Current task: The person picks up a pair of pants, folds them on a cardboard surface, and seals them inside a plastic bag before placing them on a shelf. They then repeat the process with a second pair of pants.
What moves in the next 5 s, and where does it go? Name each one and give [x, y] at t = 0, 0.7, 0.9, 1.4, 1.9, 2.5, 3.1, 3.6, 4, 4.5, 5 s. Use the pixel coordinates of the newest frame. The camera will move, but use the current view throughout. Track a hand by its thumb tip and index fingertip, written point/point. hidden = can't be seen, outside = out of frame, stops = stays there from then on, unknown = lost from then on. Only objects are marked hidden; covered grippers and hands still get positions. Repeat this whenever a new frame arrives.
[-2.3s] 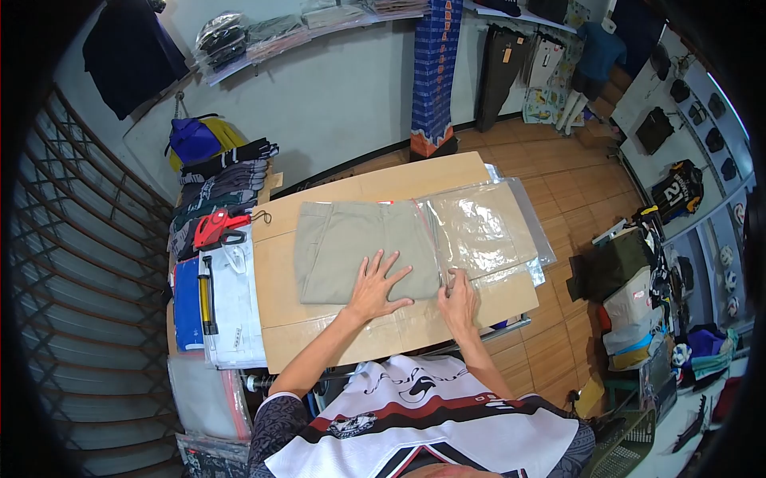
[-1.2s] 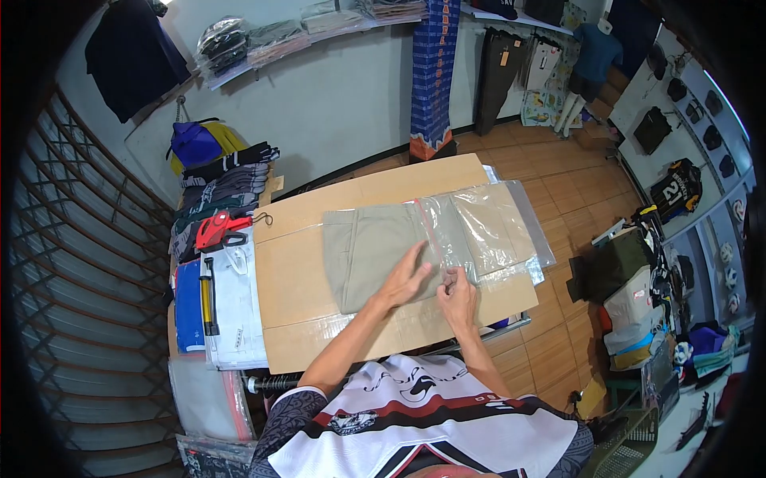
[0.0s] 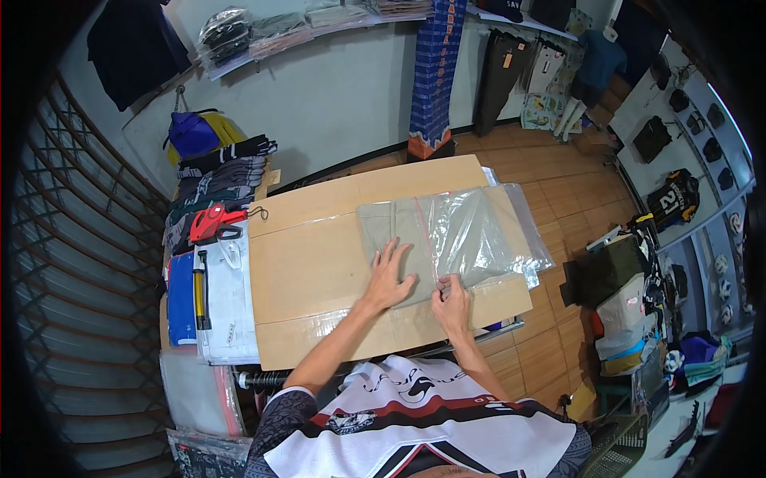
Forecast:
folded khaki pants: [434, 244] [465, 234] [481, 228] [491, 229] [490, 229] [591, 191] [508, 212] [464, 250] [466, 242] [467, 246] [463, 250]
clear plastic bag with red zip strip: [482, 234] [485, 231] [490, 228] [491, 229] [490, 229] [591, 191] [507, 215] [464, 254] [466, 246] [468, 250] [464, 254]
left hand: [416, 277]/[409, 246] [428, 292]/[427, 248] [448, 283]/[446, 242] [462, 271]/[456, 241] [435, 259]/[430, 250] [450, 248]/[441, 239] [441, 284]/[432, 278] [435, 327]/[413, 318] [430, 317]/[421, 310] [426, 311]/[419, 309] [419, 312]/[414, 311]
right hand: [440, 289]/[443, 281] [452, 281]/[458, 269] [480, 272]/[486, 263] [548, 233]/[559, 228] [533, 220]/[530, 219] [615, 184]/[617, 181] [547, 181]/[541, 167] [465, 211]/[462, 188] [526, 284]/[529, 277] [455, 332]/[450, 314] [442, 330]/[438, 310]

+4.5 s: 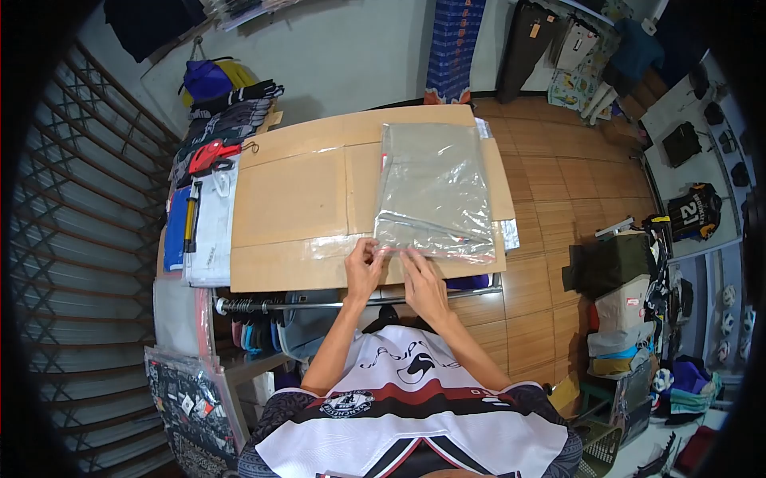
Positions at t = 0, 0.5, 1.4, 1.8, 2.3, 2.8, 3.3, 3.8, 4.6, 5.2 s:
left hand: [383, 248]/[377, 245] [375, 247]/[371, 247] [372, 249]/[370, 247] [371, 249]/[363, 242] stops
right hand: [409, 275]/[404, 254] [395, 271]/[393, 248] [401, 272]/[401, 256] [494, 258]/[493, 263] [490, 258]/[485, 262] [490, 260]/[485, 262] [485, 258]/[481, 262] [482, 258]/[478, 262] stops

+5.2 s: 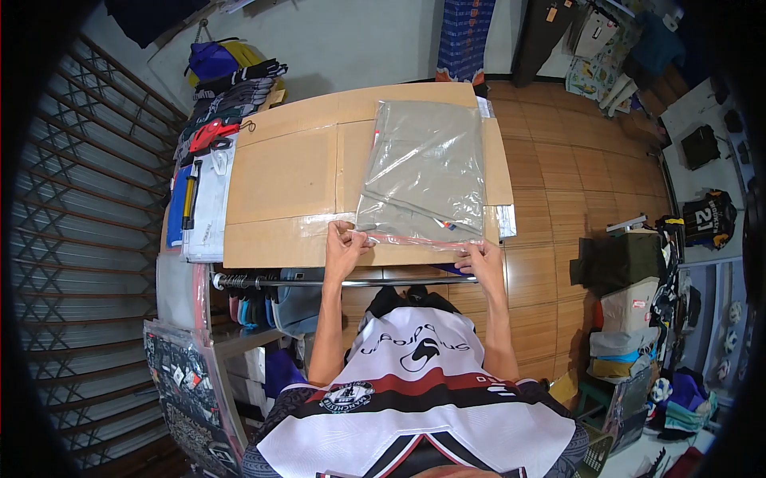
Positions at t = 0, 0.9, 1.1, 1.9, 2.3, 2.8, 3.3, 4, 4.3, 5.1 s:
left hand: [362, 233]/[348, 227] [368, 232]/[352, 226] [371, 233]/[354, 226] [376, 232]/[357, 222] [380, 231]/[359, 215] [380, 234]/[361, 215] [384, 235]/[368, 216] [389, 236]/[370, 216] [394, 237]/[371, 216] [404, 239]/[380, 215]
right hand: [467, 243]/[463, 247] [462, 243]/[458, 246] [458, 242]/[454, 246] [451, 240]/[446, 244] [447, 240]/[444, 244] [449, 242]/[445, 243] [448, 242]/[444, 244] [444, 243]/[441, 246] stops

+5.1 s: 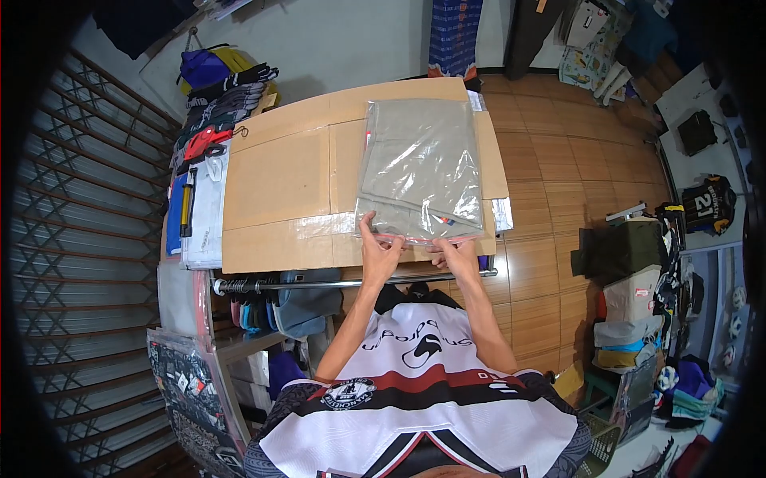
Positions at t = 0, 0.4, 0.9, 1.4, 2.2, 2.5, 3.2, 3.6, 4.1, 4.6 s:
folded khaki pants: [420, 166] [419, 167] [417, 167] [418, 170] [572, 240] [592, 226] [570, 100] [513, 46] outside outside
clear plastic bag with red zip strip: [420, 170] [419, 170] [417, 170] [418, 174] [566, 243] [587, 229] [568, 105] [513, 50] outside outside
left hand: [400, 237]/[375, 214] [379, 237]/[351, 220] [349, 237]/[335, 227] [355, 213]/[344, 202] [555, 219]/[549, 209] [587, 204]/[585, 197] [559, 85]/[552, 81] [502, 39]/[492, 37] outside outside
right hand: [436, 240]/[434, 242] [453, 240]/[450, 242] [476, 244]/[473, 246] [473, 209]/[485, 210] [615, 263]/[609, 252] [624, 244]/[614, 242] [602, 109]/[594, 103] [542, 42]/[532, 37] outside outside

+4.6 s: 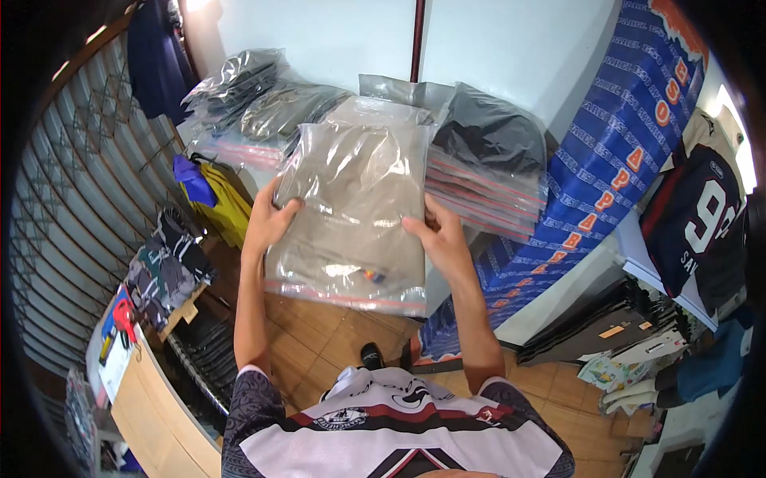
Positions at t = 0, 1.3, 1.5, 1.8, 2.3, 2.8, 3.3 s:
folded khaki pants: [353, 213] [359, 132] [359, 132] [359, 132] [359, 132] hidden hidden
clear plastic bag with red zip strip: [353, 216] [356, 138] [356, 138] [356, 138] [356, 138] hidden hidden
left hand: [298, 202]/[296, 180] [315, 201]/[305, 193] [337, 341]/[330, 339] [383, 458]/[389, 461] [363, 465]/[362, 462] outside outside
right hand: [406, 222]/[404, 194] [360, 260]/[360, 242] [403, 330]/[401, 324] [462, 379]/[463, 382] [452, 408]/[452, 410] outside outside

